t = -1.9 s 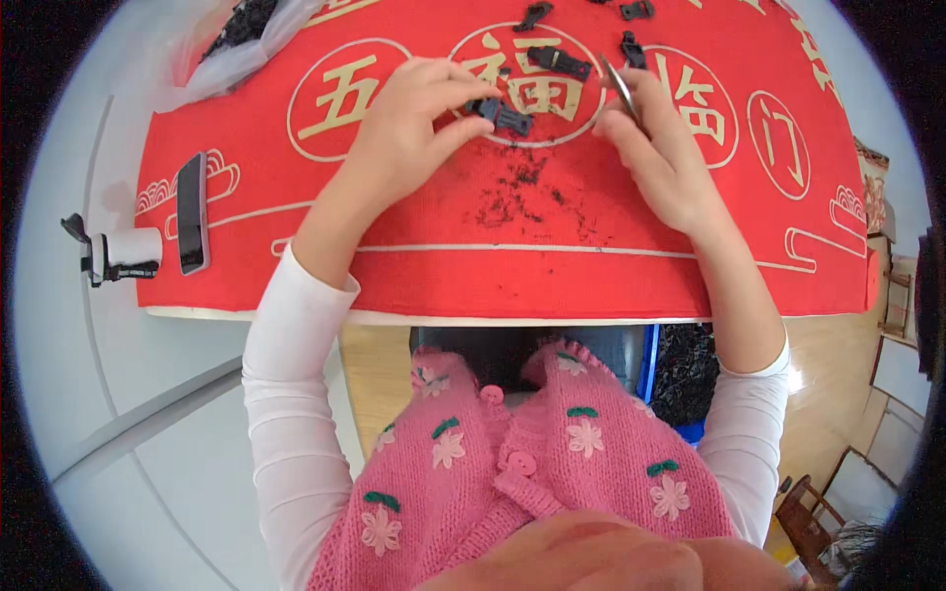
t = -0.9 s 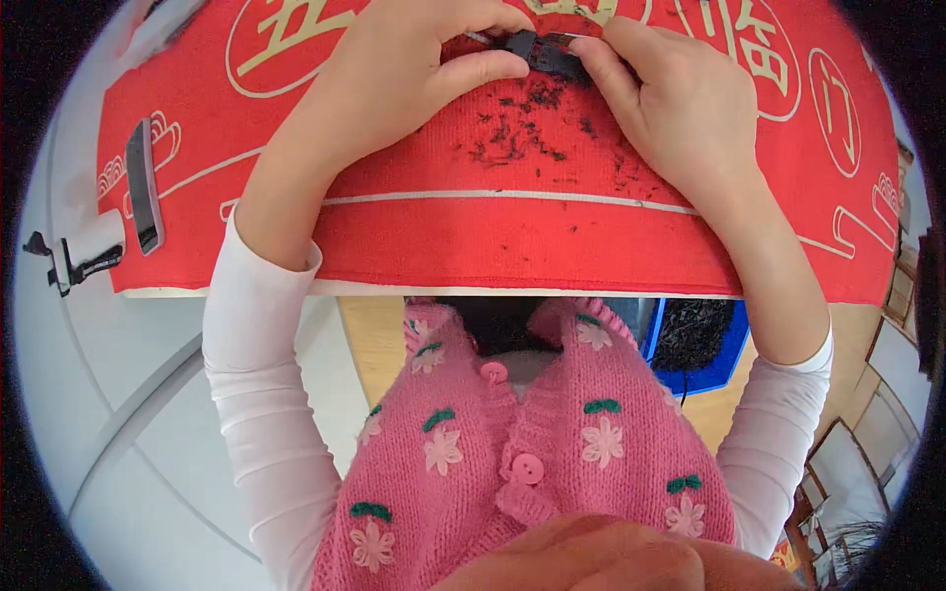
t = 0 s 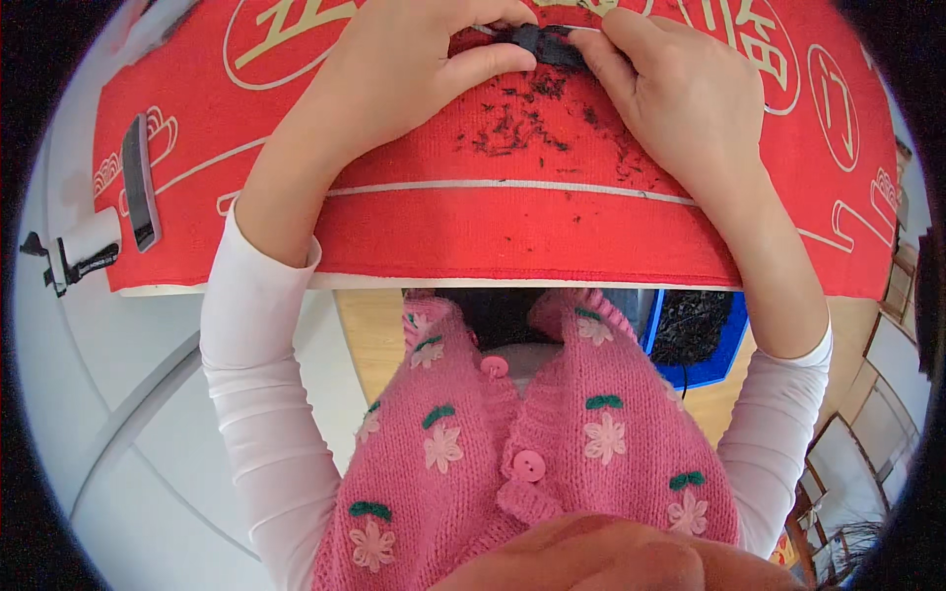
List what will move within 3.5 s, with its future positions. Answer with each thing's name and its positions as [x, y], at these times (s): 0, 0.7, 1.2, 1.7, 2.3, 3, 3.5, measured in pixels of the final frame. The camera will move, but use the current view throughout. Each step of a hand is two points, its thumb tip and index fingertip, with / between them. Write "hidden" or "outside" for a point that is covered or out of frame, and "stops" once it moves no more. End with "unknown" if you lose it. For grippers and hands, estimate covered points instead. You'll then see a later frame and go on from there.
silver utility knife: [586, 31] [589, 31] [589, 34] [595, 37] [612, 37] [591, 35] [593, 32]
left hand: [528, 60]/[528, 42] [518, 72]/[514, 52] [507, 74]/[504, 57] [517, 72]/[515, 56] [535, 69]/[534, 33] [526, 68]/[524, 35] [520, 66]/[520, 36]

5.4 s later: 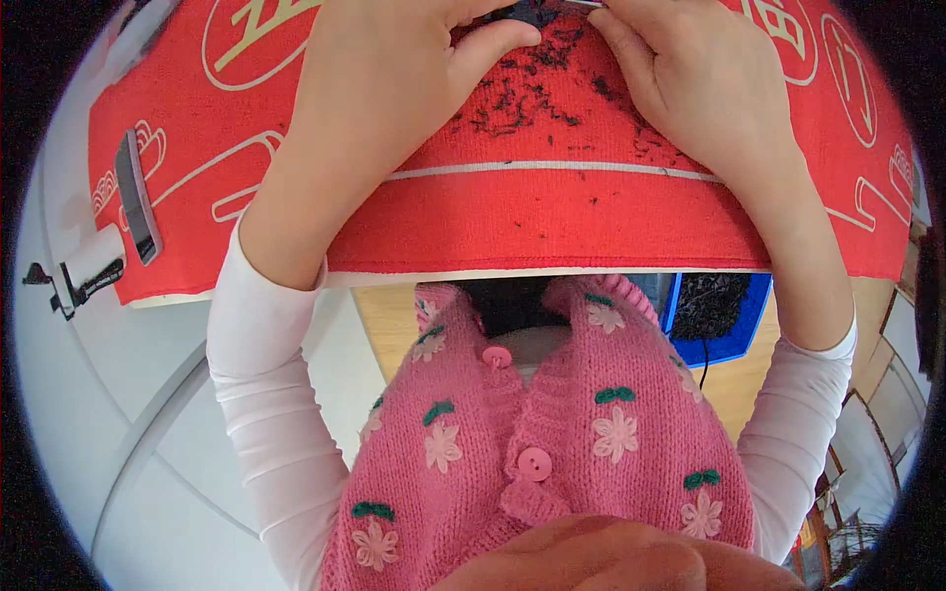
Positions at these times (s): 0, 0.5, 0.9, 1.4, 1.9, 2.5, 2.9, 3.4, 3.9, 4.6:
black plastic buckle: [525, 12] [524, 13] [527, 11] [525, 2] [490, 13] outside outside outside outside outside
silver utility knife: [590, 4] [591, 11] [592, 15] outside outside outside outside outside outside outside
left hand: [498, 42]/[493, 20] [506, 38]/[501, 12] [514, 38]/[508, 11] [504, 33]/[492, 3] outside outside outside outside outside outside
right hand: [610, 20]/[645, 42] [605, 20]/[644, 42] [610, 21]/[648, 40] [630, 9]/[656, 35] outside/[695, 2] outside outside outside outside outside

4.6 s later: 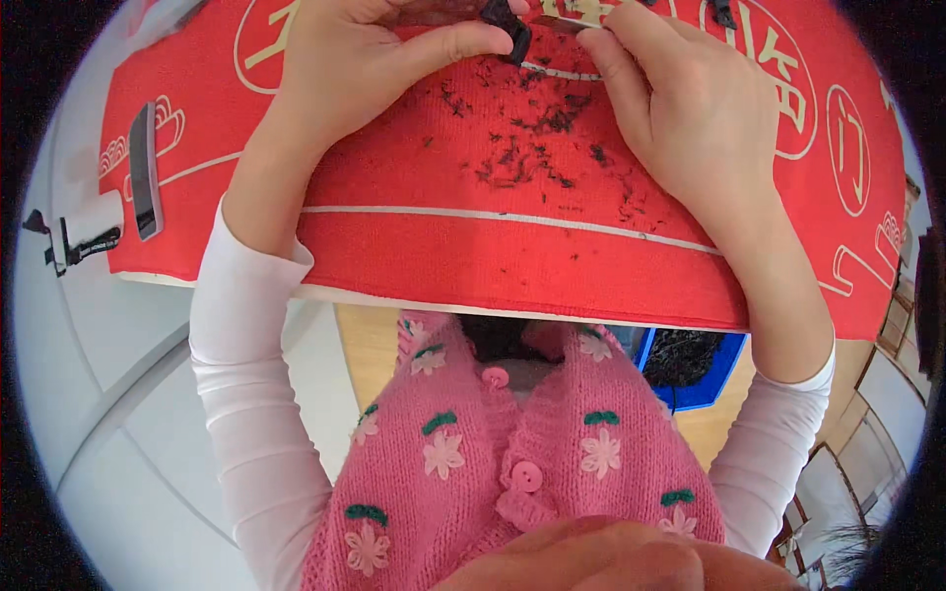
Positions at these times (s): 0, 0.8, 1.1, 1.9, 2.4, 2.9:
black plastic buckle: [506, 28] [510, 34] [511, 34] [511, 57] [512, 62] [513, 67]
silver utility knife: [579, 24] [564, 27] [564, 31] [568, 45] stops
left hand: [494, 47]/outside [489, 47]/outside [487, 52]/outside [514, 72]/[528, 33] [513, 77]/[523, 44] [511, 78]/[521, 45]
right hand: [613, 35]/[644, 57] [590, 47]/[625, 60] [590, 47]/[627, 61] [589, 52]/[629, 78] stops

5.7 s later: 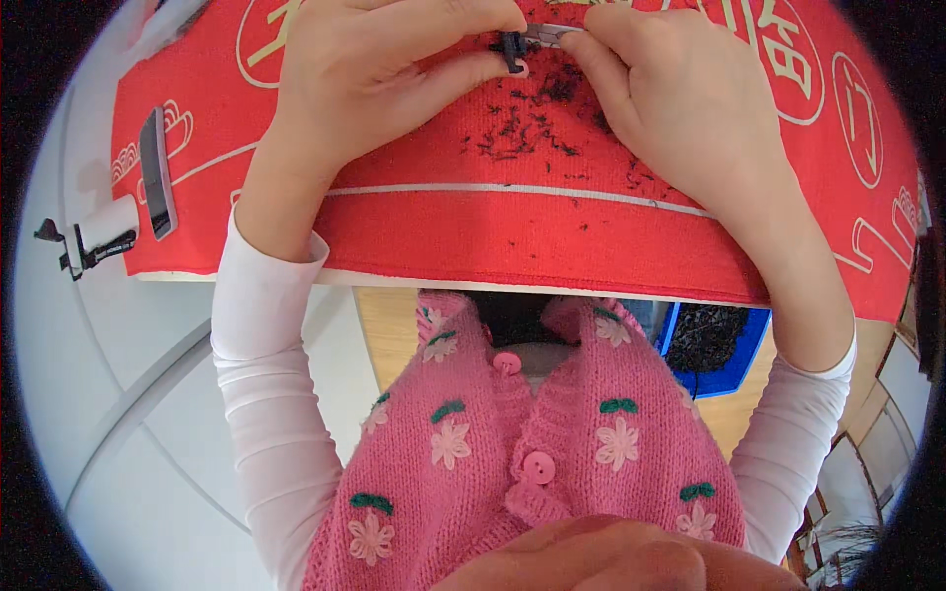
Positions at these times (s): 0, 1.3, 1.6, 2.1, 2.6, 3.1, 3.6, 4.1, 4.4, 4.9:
black plastic buckle: [513, 49] [505, 14] [516, 26] [531, 13] [530, 1] [517, 8] [513, 25] [537, 3] outside [461, 23]
silver utility knife: [562, 34] [571, 22] outside outside outside outside [594, 10] outside outside [530, 32]
left hand: [514, 52]/[523, 29] [485, 46]/outside [492, 51]/outside [501, 50]/outside [513, 46]/outside [522, 43]/outside [516, 49]/outside [501, 1]/outside outside outside
right hand: [577, 37]/[621, 63] [597, 33]/[613, 73] [605, 17]/[606, 53] [604, 29]/[577, 4] [597, 49]/[584, 20] [581, 49]/[579, 33] [561, 61]/[564, 49] [592, 31]/[588, 27] [612, 22]/outside [583, 51]/[572, 30]

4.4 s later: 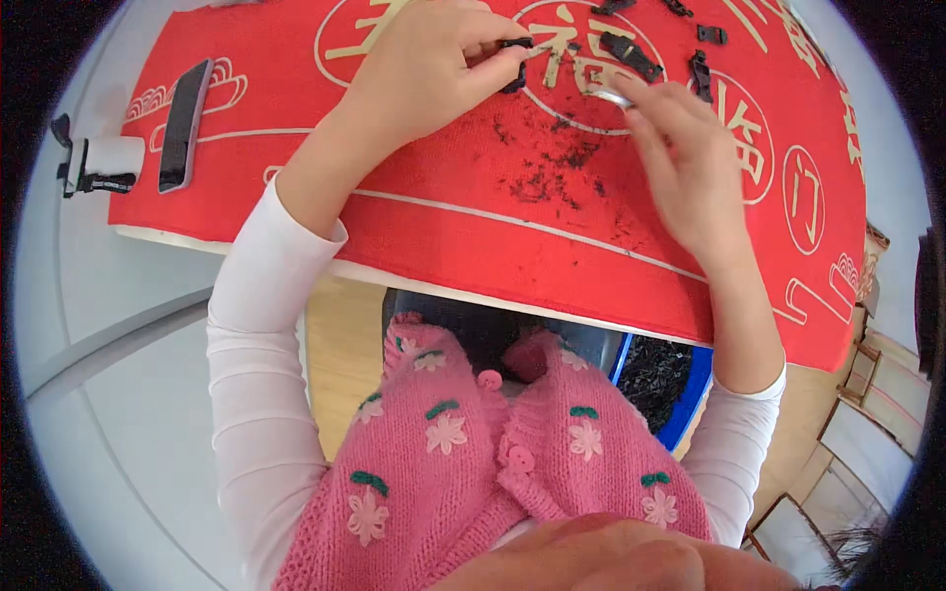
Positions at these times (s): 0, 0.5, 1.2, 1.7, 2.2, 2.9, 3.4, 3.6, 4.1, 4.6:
black plastic buckle: [513, 65] [519, 90] [523, 91] [526, 91] [519, 85] [519, 85] [519, 85] [520, 85] [522, 65] [525, 44]
silver utility knife: [615, 98] [566, 111] [563, 110] [563, 102] [595, 92] [574, 96] [566, 94] [563, 93] [561, 99] [607, 93]
left hand: [523, 54]/[534, 48] [516, 60]/[513, 56] [523, 69]/[517, 69] [522, 58]/[505, 70] [506, 50]/[488, 65] unknown
right hand: [627, 117]/[613, 86] [600, 133]/[596, 117] [605, 135]/[594, 108] [600, 118]/[589, 86] [631, 124]/[611, 87] [609, 117]/[585, 81] [601, 118]/[581, 83] [604, 114]/[589, 89] [605, 120]/[607, 123] [632, 101]/[633, 105]

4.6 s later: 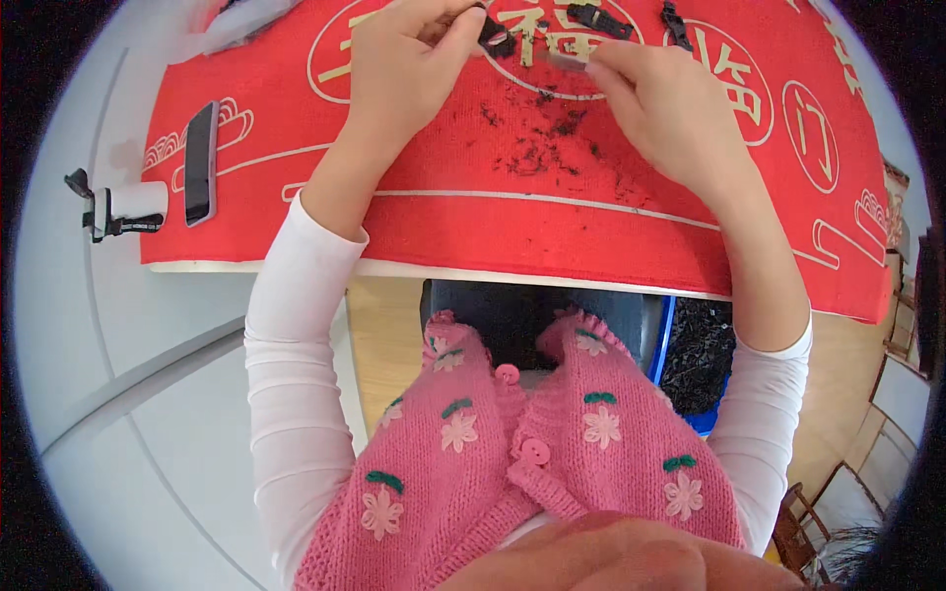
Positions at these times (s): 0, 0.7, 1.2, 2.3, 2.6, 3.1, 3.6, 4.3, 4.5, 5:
black plastic buckle: [492, 34] [527, 39] [548, 62] [536, 18] [559, 43] [543, 86] [524, 75] stops
silver utility knife: [579, 64] [606, 23] [596, 23] [622, 13] [621, 20] [586, 32] [572, 61] [563, 62] stops
left hand: [481, 23]/[484, 25] [500, 49]/[497, 44] [519, 71]/[522, 69] [506, 43]/[502, 31] [537, 72]/[536, 61] [517, 50]/[533, 55] [492, 45]/[496, 52] unknown
right hand: [604, 65]/[609, 70] [580, 40]/[570, 34] [571, 55]/[563, 37] [579, 31]/[569, 23] [586, 39]/[575, 28] [565, 66]/[554, 49] [588, 73]/[609, 85] [568, 72]/[590, 87] stops

